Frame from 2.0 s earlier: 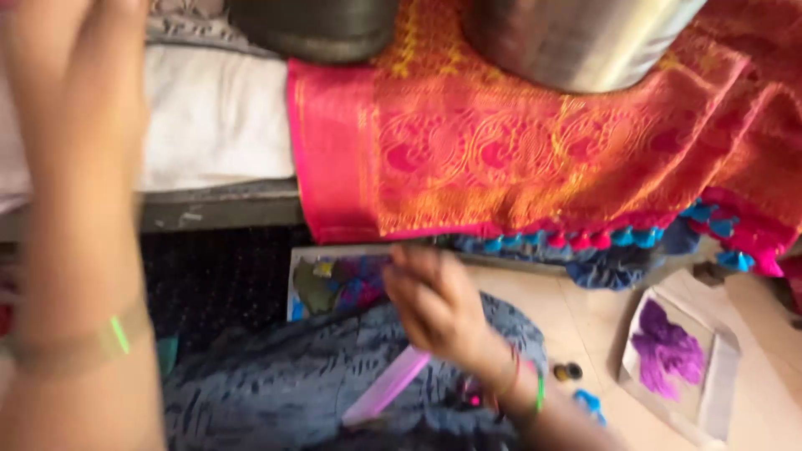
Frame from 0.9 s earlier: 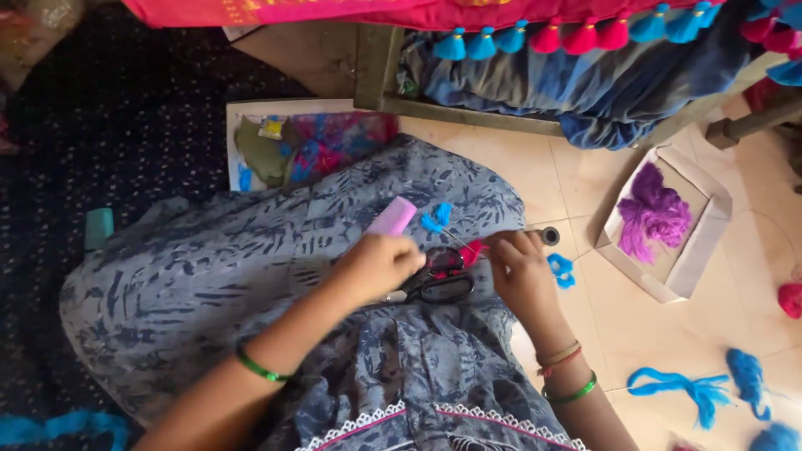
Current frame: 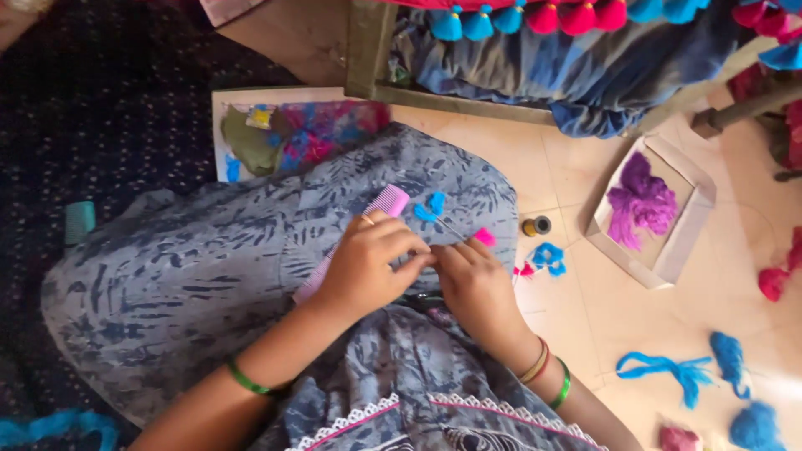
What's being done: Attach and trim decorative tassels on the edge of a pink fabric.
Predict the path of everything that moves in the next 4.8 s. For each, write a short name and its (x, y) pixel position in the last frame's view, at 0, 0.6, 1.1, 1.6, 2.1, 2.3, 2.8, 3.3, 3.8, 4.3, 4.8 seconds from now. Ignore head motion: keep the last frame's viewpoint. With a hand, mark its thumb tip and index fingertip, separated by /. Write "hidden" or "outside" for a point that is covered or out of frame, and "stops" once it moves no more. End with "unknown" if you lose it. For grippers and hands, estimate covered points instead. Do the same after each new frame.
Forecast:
pink plastic comb: (363, 232) (363, 232) (346, 262) (352, 253) (384, 315) (567, 240) (538, 222) (480, 200) (479, 200) (558, 203) (414, 276)
pink silk thread bundle: (481, 239) (518, 222) (490, 217) (329, 232) (397, 205) (542, 206) (506, 237) (485, 223) (481, 222) (464, 220) (512, 209)
long steel needle: hidden (588, 193) (615, 203) (479, 173) (382, 151) hidden hidden hidden hidden hidden hidden
left hand: (429, 264)/(421, 251) (412, 273)/(411, 245) (374, 256)/(376, 251) (335, 201)/(343, 193) (377, 186)/(379, 183) (497, 186)/(496, 186) (455, 247)/(448, 252) (444, 238)/(439, 242) (440, 241)/(436, 245) (421, 211)/(421, 212) (455, 219)/(456, 201)
right hand: (440, 268)/(434, 254) (590, 191)/(582, 192) (598, 201)/(584, 209) (390, 246)/(373, 227) (413, 301)/(396, 283) (540, 270)/(539, 263) (528, 253)/(534, 248) (512, 238)/(519, 226) (513, 235)/(520, 228) (539, 239)/(540, 233) (473, 221)/(469, 206)

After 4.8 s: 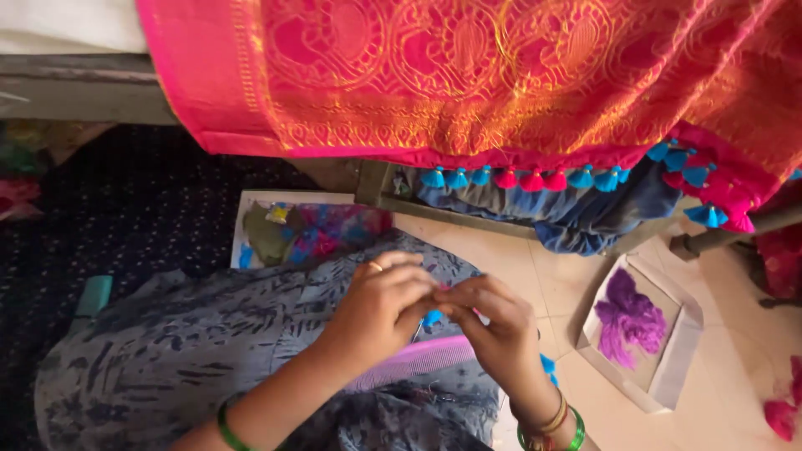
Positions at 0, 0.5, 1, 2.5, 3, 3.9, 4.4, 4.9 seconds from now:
pink silk thread bundle: (444, 292) (410, 223) (420, 235) (405, 247) (468, 159) (389, 213) (392, 216) (395, 219)
long steel needle: hidden hidden hidden (477, 167) (605, 92) hidden hidden hidden
left hand: (430, 306)/(431, 289) (405, 198)/(412, 207) (409, 204)/(415, 207) (415, 188)/(438, 202) (415, 203)/(425, 198) (377, 193)/(381, 186) (397, 196)/(395, 192) (410, 174)/(408, 178)
right hand: (446, 309)/(442, 295) (429, 210)/(423, 212) (435, 218)/(425, 218) (475, 162)/(489, 161) (608, 96)/(622, 109) (409, 188)/(401, 184) (417, 174)/(418, 168) (397, 307)/(390, 303)

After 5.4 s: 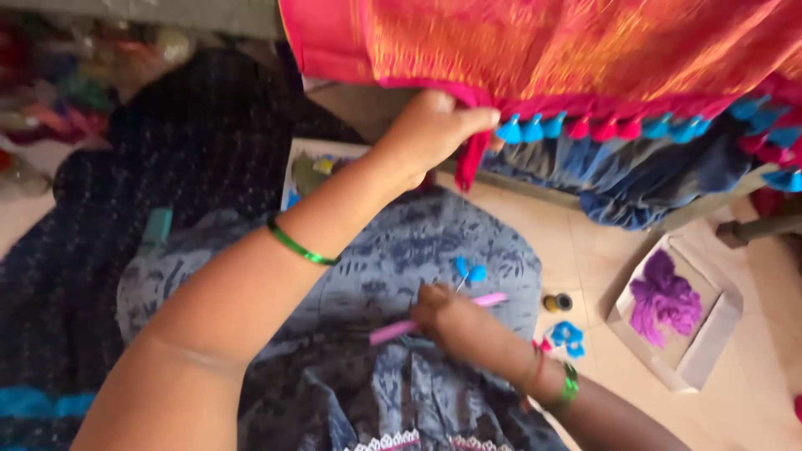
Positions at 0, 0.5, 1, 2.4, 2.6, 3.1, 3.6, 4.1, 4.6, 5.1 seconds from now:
pink plastic comb: (432, 319) (588, 170) (592, 155) (404, 283) stops
pink silk thread bundle: (472, 157) (477, 139) (450, 177) (456, 171) (479, 146) (470, 176) (483, 193) (480, 172) (468, 197) hidden
left hand: (495, 115)/(501, 115) (496, 112)/(499, 126) (494, 124)/(494, 141) (485, 131)/(491, 141) (479, 154)/(488, 166) (494, 130)/(493, 142) (483, 163)/(496, 148) (478, 163)/(491, 171) (481, 160)/(486, 174) (487, 162)/(488, 162)
right hand: (430, 326)/(421, 318) (549, 184)/(522, 152) (544, 179)/(515, 151) (485, 196)/(483, 182) (518, 140)/(490, 136) (499, 166)/(476, 175) (475, 213)/(467, 221) (503, 159)/(487, 165) (489, 174)/(467, 180) (647, 47)/(651, 36)

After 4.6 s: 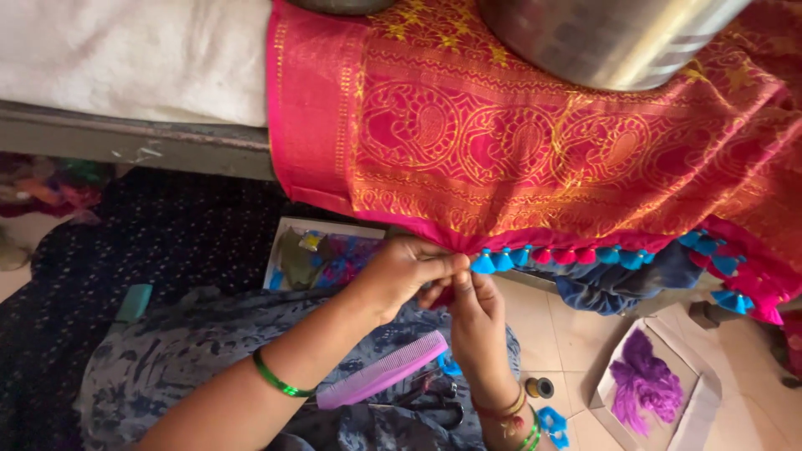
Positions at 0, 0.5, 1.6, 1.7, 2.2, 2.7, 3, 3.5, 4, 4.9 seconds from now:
pink silk thread bundle: (446, 294) hidden (445, 265) (444, 268) (438, 283) (442, 300) (452, 264) (448, 296) (444, 297) (439, 301)
thin gold thread: hidden hidden hidden hidden hidden hidden (459, 298) (457, 286) (453, 298) (469, 268)
left hand: (458, 261)/(463, 272) (463, 263)/(465, 261) (448, 240)/(454, 252) (459, 247)/(463, 259) (444, 243)/(452, 251) (456, 251)/(469, 259) (449, 247)/(463, 254) (461, 255)/(473, 262) (451, 244)/(460, 255) (468, 272)/(460, 279)
right hand: (466, 272)/(446, 276) (592, 196)/(593, 190) (618, 309)/(607, 308) (536, 307)/(531, 302) (594, 320)/(582, 318) (454, 305)/(472, 284) (465, 314)/(488, 299) (455, 310)/(483, 304) (480, 332)/(503, 321) (495, 257)/(489, 247)

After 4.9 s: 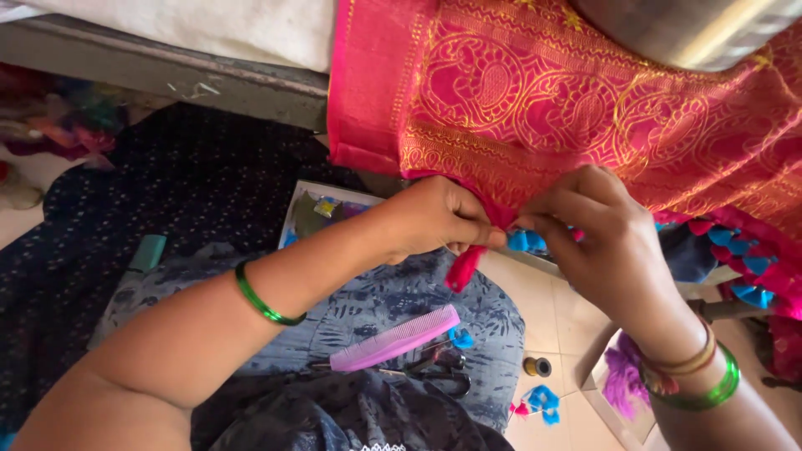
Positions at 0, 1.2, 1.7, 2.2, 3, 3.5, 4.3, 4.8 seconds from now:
pink silk thread bundle: (465, 267) (454, 256) (442, 218) (453, 251) (466, 230) (476, 215) hidden hidden
thin gold thread: (508, 233) (493, 226) hidden hidden hidden (475, 218) (480, 212) hidden
left hand: (498, 240)/(487, 247) (477, 224)/(482, 218) (470, 223)/(472, 215) (475, 229)/(475, 227) (474, 222)/(479, 209) (474, 225)/(464, 217) (481, 220)/(471, 216) (487, 230)/(491, 220)
right hand: (535, 224)/(532, 213) (506, 228)/(509, 211) (504, 222)/(486, 210) (499, 219)/(499, 207) (499, 197)/(490, 189) (488, 218)/(484, 217) (488, 213)/(488, 214) (516, 221)/(509, 207)

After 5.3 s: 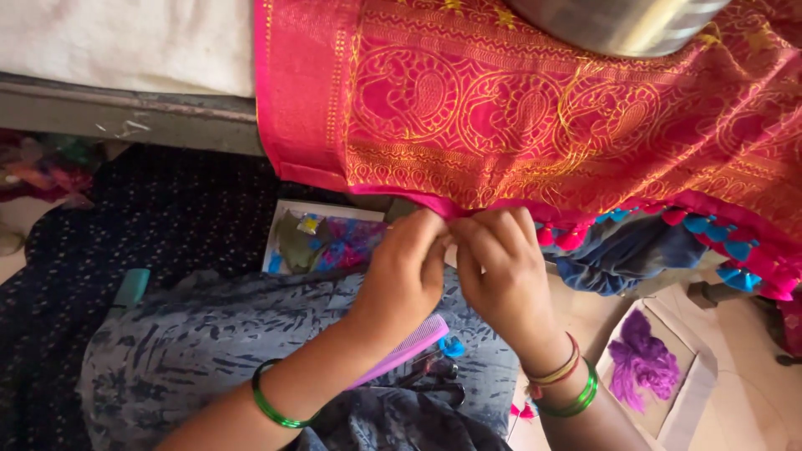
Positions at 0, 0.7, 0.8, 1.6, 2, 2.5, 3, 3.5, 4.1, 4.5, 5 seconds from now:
black-handled scissors: (429, 380) (429, 380) (429, 380) (429, 380) (429, 380) (429, 380) (429, 380) (429, 380) (429, 380) (429, 380) (479, 443)
thin gold thread: hidden hidden (460, 230) (448, 223) (446, 222) (450, 219) (453, 230) (456, 240) (445, 238) (423, 229) (438, 224)
left hand: (448, 238)/(444, 234) (461, 262)/(463, 254) (464, 267)/(463, 253) (437, 221)/(431, 221) (433, 219)/(428, 224) (449, 231)/(444, 229) (452, 247)/(445, 243) (434, 223)/(427, 226) (435, 259)/(436, 257) (411, 248)/(408, 244) (432, 238)/(426, 231)
right hand: (466, 239)/(458, 223) (478, 234)/(479, 230) (470, 245)/(471, 240) (479, 238)/(461, 226) (483, 241)/(467, 230) (467, 225)/(472, 205) (469, 246)/(468, 232) (483, 237)/(493, 239) (447, 311)/(445, 309) (451, 366)/(459, 364) outside/(475, 438)

